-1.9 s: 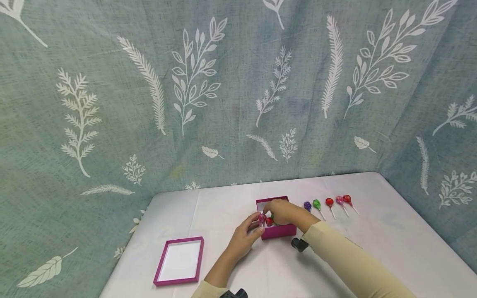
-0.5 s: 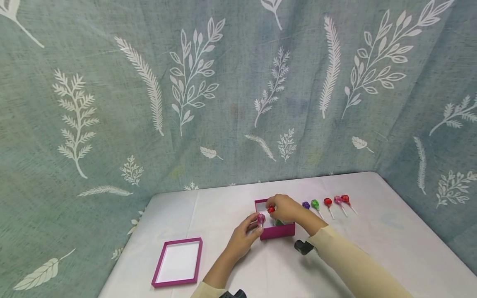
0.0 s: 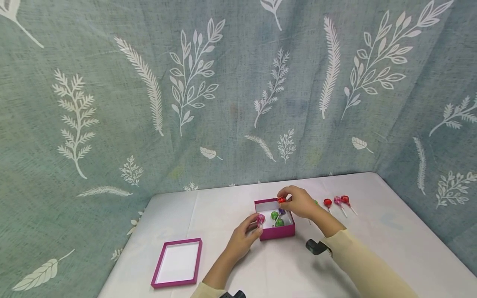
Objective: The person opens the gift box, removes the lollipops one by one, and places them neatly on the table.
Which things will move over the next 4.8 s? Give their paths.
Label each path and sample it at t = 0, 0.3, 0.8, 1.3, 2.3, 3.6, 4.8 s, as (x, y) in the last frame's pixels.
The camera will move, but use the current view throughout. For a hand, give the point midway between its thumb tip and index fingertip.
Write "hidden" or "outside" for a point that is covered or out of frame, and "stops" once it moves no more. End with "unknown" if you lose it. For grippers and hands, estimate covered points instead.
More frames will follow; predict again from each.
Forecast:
red lollipop: (282, 201) (292, 206) (304, 217) (315, 226) (319, 231) hidden (318, 232)
right hand: (269, 202) (278, 204) (291, 214) (301, 223) (306, 230) (292, 214) (263, 216)

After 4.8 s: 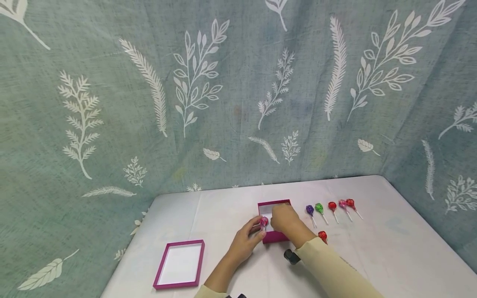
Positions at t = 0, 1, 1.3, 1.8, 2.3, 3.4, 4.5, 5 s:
purple lollipop: hidden (272, 212) (274, 209) (280, 203) (288, 205) (316, 214) (332, 229) (335, 233)
right hand: (266, 218) (261, 213) (261, 207) (266, 201) (276, 203) (303, 213) (320, 228) (322, 232)

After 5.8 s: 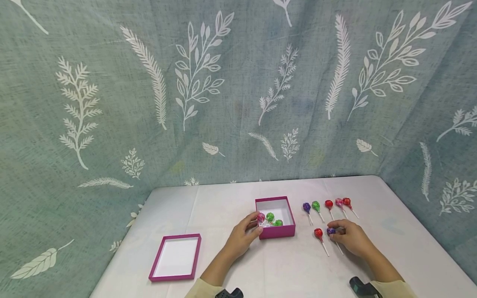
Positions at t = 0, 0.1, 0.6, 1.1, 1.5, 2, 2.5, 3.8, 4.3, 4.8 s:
right hand: (320, 231) (320, 231) (315, 226) (300, 217) (284, 211) (269, 206) (258, 213) stops

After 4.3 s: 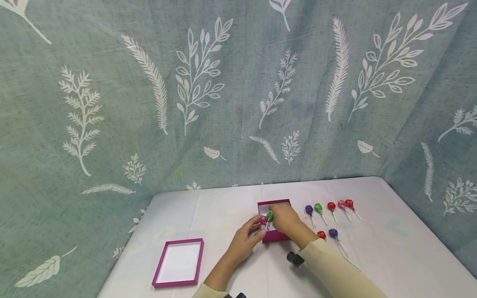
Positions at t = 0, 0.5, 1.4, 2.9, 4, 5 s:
green lollipop: hidden hidden (276, 208) (303, 209) (334, 222) (344, 231)
right hand: (263, 216) (262, 217) (265, 208) (291, 208) (322, 222) (331, 230)

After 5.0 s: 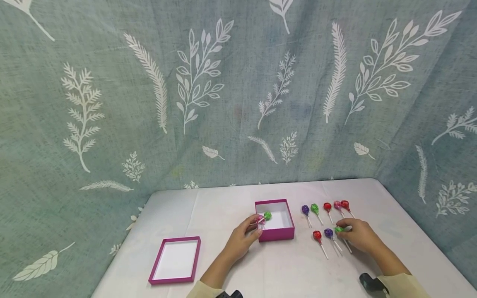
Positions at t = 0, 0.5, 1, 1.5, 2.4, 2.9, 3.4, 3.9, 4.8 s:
right hand: (327, 230) (329, 231) (327, 226) (303, 215) (263, 212) (256, 209) (253, 212) (253, 219) (255, 212)

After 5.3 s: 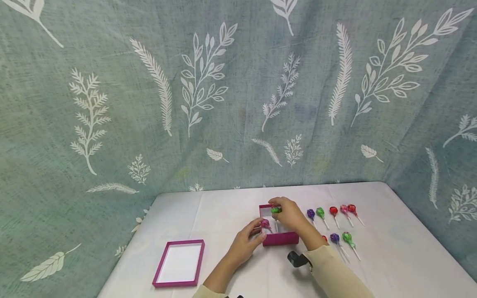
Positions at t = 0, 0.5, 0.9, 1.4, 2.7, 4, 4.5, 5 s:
green lollipop: (275, 211) (279, 208) (287, 208) (298, 209) (331, 221) (358, 232) stops
right hand: (261, 208) (267, 206) (274, 208) (285, 207) (319, 219) (346, 229) (348, 233) (348, 234)

